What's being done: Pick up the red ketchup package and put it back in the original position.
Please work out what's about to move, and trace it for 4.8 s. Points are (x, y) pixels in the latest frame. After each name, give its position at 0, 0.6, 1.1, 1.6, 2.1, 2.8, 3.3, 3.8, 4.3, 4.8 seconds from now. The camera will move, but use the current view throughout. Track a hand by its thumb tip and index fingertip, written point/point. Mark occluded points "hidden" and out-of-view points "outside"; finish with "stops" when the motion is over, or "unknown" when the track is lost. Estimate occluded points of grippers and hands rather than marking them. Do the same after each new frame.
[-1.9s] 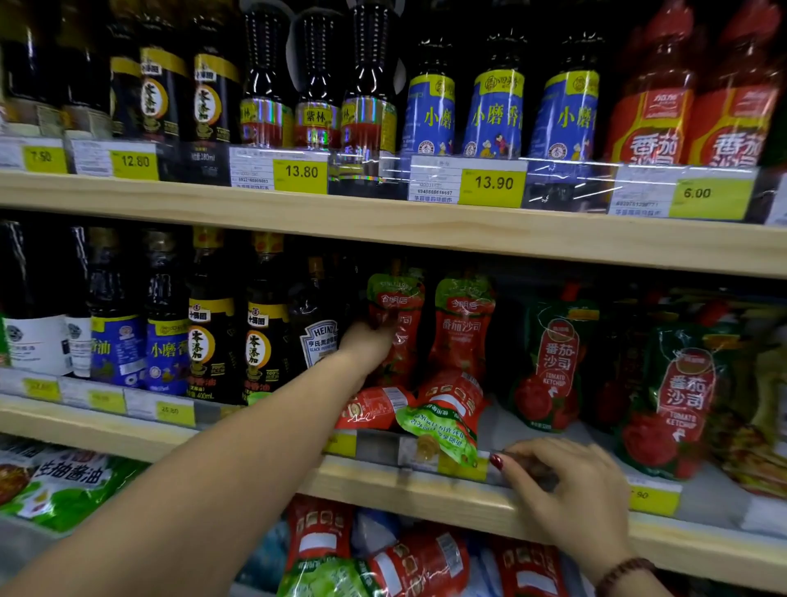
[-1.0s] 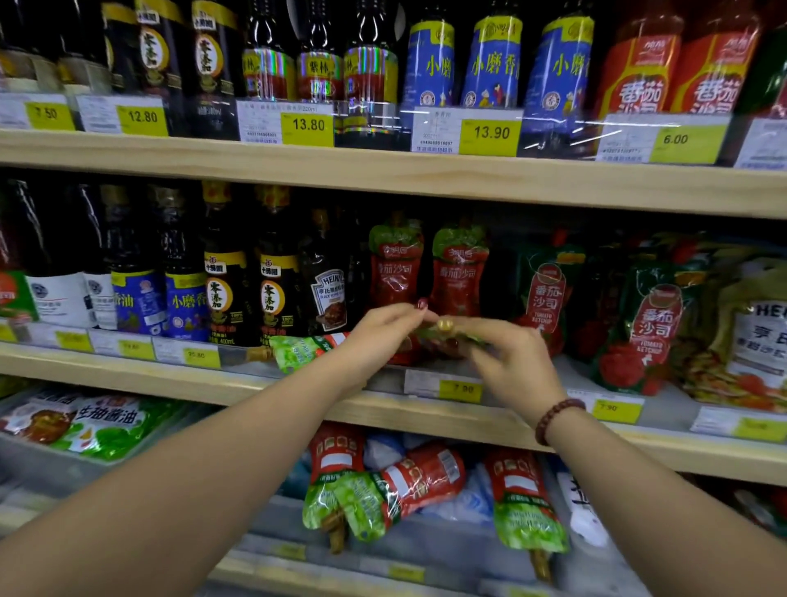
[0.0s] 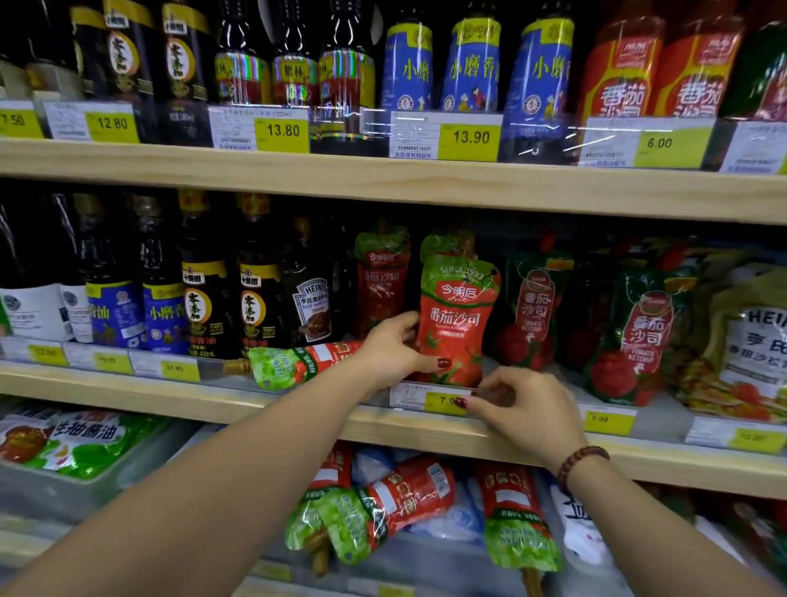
red ketchup pouch with green top: (454, 320) (460, 313) (448, 308) (447, 307) (440, 304) stops
red ketchup pouch with green top: (310, 362) (310, 362) (310, 362) (310, 362) (310, 362) (300, 367) (343, 320) (362, 317) (368, 313) (369, 312)
left hand: (444, 364)/(440, 324) (453, 344)/(451, 311) (443, 339)/(437, 303) (437, 334)/(426, 304) (352, 334)/(355, 310) (275, 347)/(278, 333) (276, 307)/(285, 293) (367, 344)/(362, 311) (371, 332)/(359, 297) (369, 342)/(353, 264)
right hand: (460, 400)/(478, 395) (460, 400)/(487, 407) (459, 399)/(486, 407) (462, 399)/(487, 407) (451, 398)/(464, 384) (329, 371)/(315, 349) (363, 310)/(357, 297) (378, 309)/(371, 298) (405, 395)/(427, 394) (409, 399)/(430, 397)

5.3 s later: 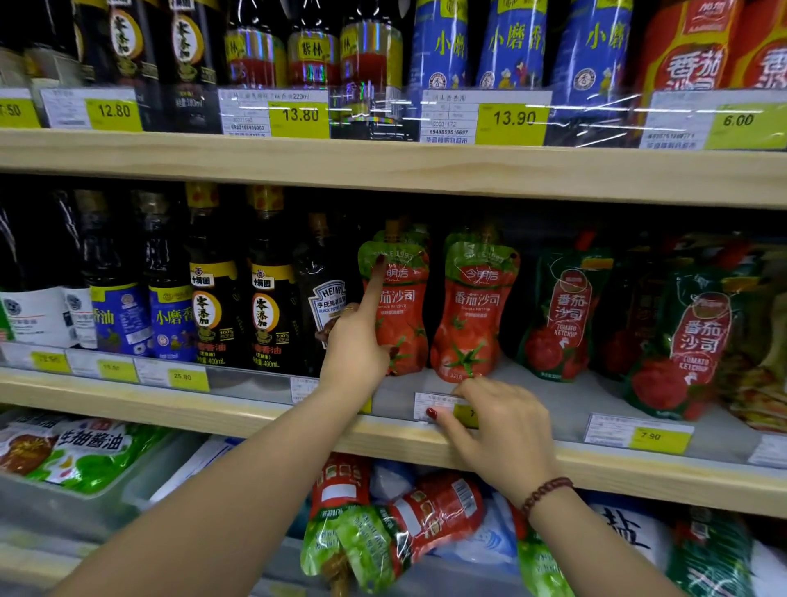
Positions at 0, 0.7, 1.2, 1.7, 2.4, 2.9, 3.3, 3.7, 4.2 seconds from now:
red ketchup pouch with green top: (416, 522) (416, 522) (416, 522) (408, 526) (421, 505) (458, 477) (487, 435) (473, 402) (463, 298)
left hand: (385, 341)/(375, 256) (390, 363)/(373, 324) (383, 390)/(376, 374) (385, 391)/(376, 374) (360, 376)/(364, 363) (432, 404)/(446, 398) (491, 495)/(482, 426) (483, 433)/(478, 399) (471, 324)/(460, 295)
right hand: (435, 411)/(458, 410) (437, 406)/(454, 400) (383, 498)/(376, 479) outside/(356, 499) (435, 506)/(400, 480) (474, 388)/(467, 391) (517, 341)/(515, 352) (548, 335)/(528, 323) (503, 415)/(513, 418)

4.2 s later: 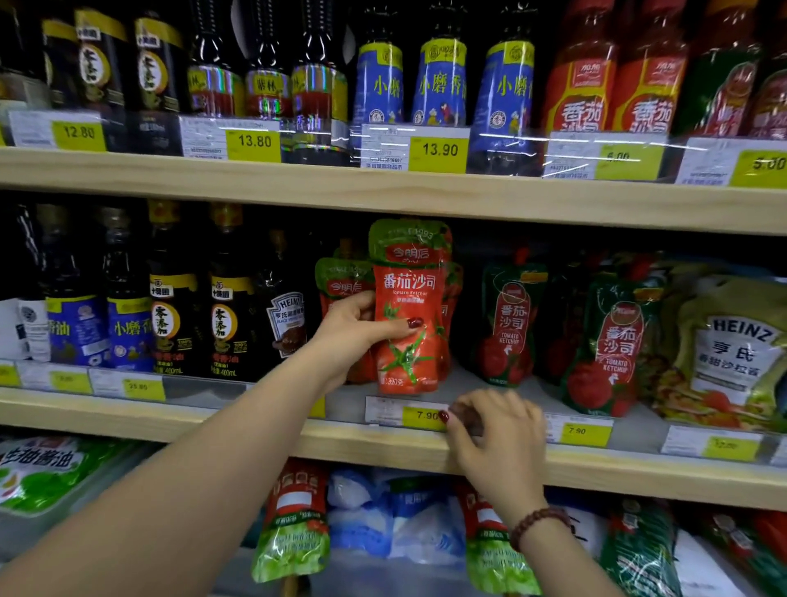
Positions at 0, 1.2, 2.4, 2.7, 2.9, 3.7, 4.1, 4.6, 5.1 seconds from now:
red ketchup pouch with green top: (409, 308) (416, 331) stops
red ketchup pouch with green top: (294, 519) (294, 519) (294, 519) (294, 519) (274, 522) (247, 520) (293, 513) (360, 445) (330, 323)
left hand: (415, 331)/(407, 305) (415, 377)/(404, 287) (304, 397)/(309, 382) (307, 397)/(309, 381) (311, 393)/(311, 380) (304, 397)/(310, 380) (276, 383)/(317, 396) (370, 490)/(370, 443) (349, 363)/(337, 323)
right hand: (447, 416)/(455, 418) (449, 418)/(455, 419) (300, 500)/(306, 475) outside/(283, 511) outside/(277, 501) (281, 491)/(274, 480) (309, 390)/(324, 417) (377, 334)/(382, 353) (400, 403)/(413, 400)

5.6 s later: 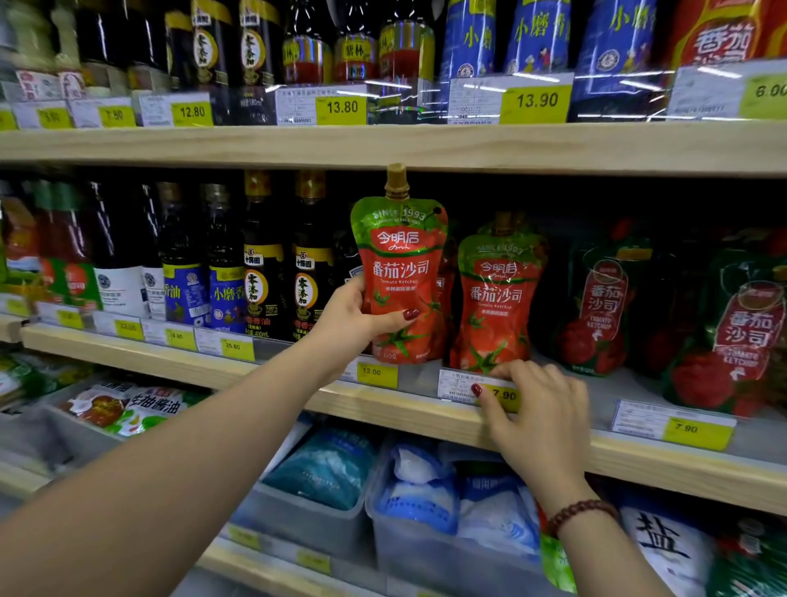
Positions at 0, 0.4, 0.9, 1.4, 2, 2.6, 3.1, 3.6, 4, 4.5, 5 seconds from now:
red ketchup pouch with green top: (401, 281) (423, 298) (415, 304) (420, 302) (422, 296) (426, 293) (426, 295) (434, 291) stops
red ketchup pouch with green top: (553, 554) (553, 554) (553, 554) (553, 554) (553, 554) (553, 554) (553, 554) (553, 554) (568, 530) (562, 511) (577, 487)
left hand: (417, 315)/(404, 277) (431, 334)/(428, 301) (425, 340)/(378, 252) (414, 350)/(410, 253) (415, 347)/(412, 257) (420, 334)/(414, 251) (429, 337)/(415, 261) (494, 389)/(481, 375) (492, 388)/(481, 376) (493, 388)/(482, 375) (553, 377)/(551, 371)
right hand: (482, 387)/(495, 385) (481, 388)/(492, 385) (481, 388)/(494, 386) (482, 389)/(495, 387) (482, 389)/(493, 387) (481, 388)/(493, 385) (489, 394)/(491, 375) (554, 528)/(569, 498) outside/(555, 518) (595, 530)/(573, 514) (609, 390)/(602, 403)

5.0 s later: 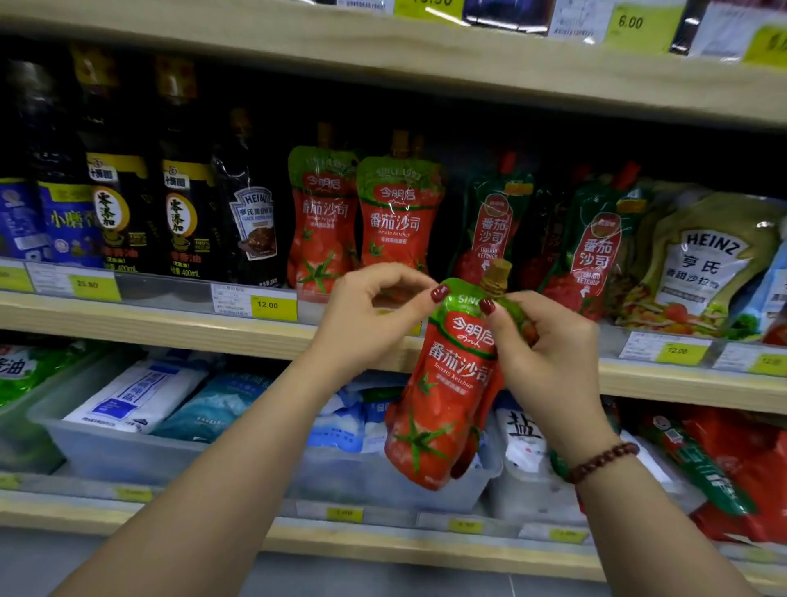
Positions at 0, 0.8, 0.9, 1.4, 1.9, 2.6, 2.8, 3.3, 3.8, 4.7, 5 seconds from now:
red ketchup pouch with green top: (455, 382) (431, 278) (418, 261) (305, 180) (303, 194) (308, 228) (297, 229) (319, 228) stops
left hand: (442, 294)/(441, 289) (459, 330)/(421, 254) (439, 305)/(407, 237) (335, 222)/(287, 154) (327, 228)/(283, 168) (320, 252)/(285, 203) (323, 255)/(275, 190) (327, 261)/(306, 195) (330, 281)/(303, 197) (336, 278)/(307, 202) (330, 274)/(303, 215)
right hand: (488, 303)/(482, 314) (461, 198)/(452, 204) (505, 185)/(466, 197) (428, 320)/(435, 306) (425, 325)/(429, 307) (419, 329)/(426, 308) (420, 330)/(427, 308) (420, 329)/(427, 308) (421, 331)/(428, 310) (420, 337)/(427, 309) (421, 337)/(426, 302)

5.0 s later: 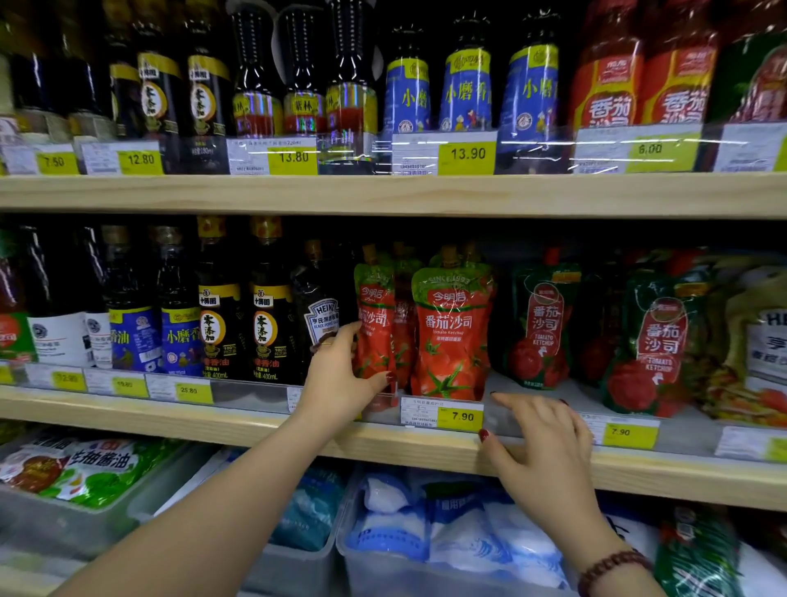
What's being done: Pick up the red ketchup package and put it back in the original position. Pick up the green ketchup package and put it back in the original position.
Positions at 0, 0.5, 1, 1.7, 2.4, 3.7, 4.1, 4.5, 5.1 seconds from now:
dark green ketchup pouch: hidden hidden hidden (700, 571) (694, 538) (680, 427) (638, 358) (662, 316) (685, 330)
left hand: (390, 373)/(364, 319) (495, 395)/(489, 363) (602, 410)/(594, 401) (602, 411)/(593, 411) (601, 410)/(592, 407) (690, 458)/(688, 418) (651, 381)/(635, 349) (679, 337)/(664, 309) (698, 345)/(678, 316)
right hand: (484, 436)/(485, 398) (548, 409)/(549, 380) (648, 433)/(651, 406) outside/(676, 538) (705, 568)/(695, 554) (729, 386)/(714, 358) (658, 422)/(661, 400) (669, 413)/(699, 376) (660, 419)/(715, 392)

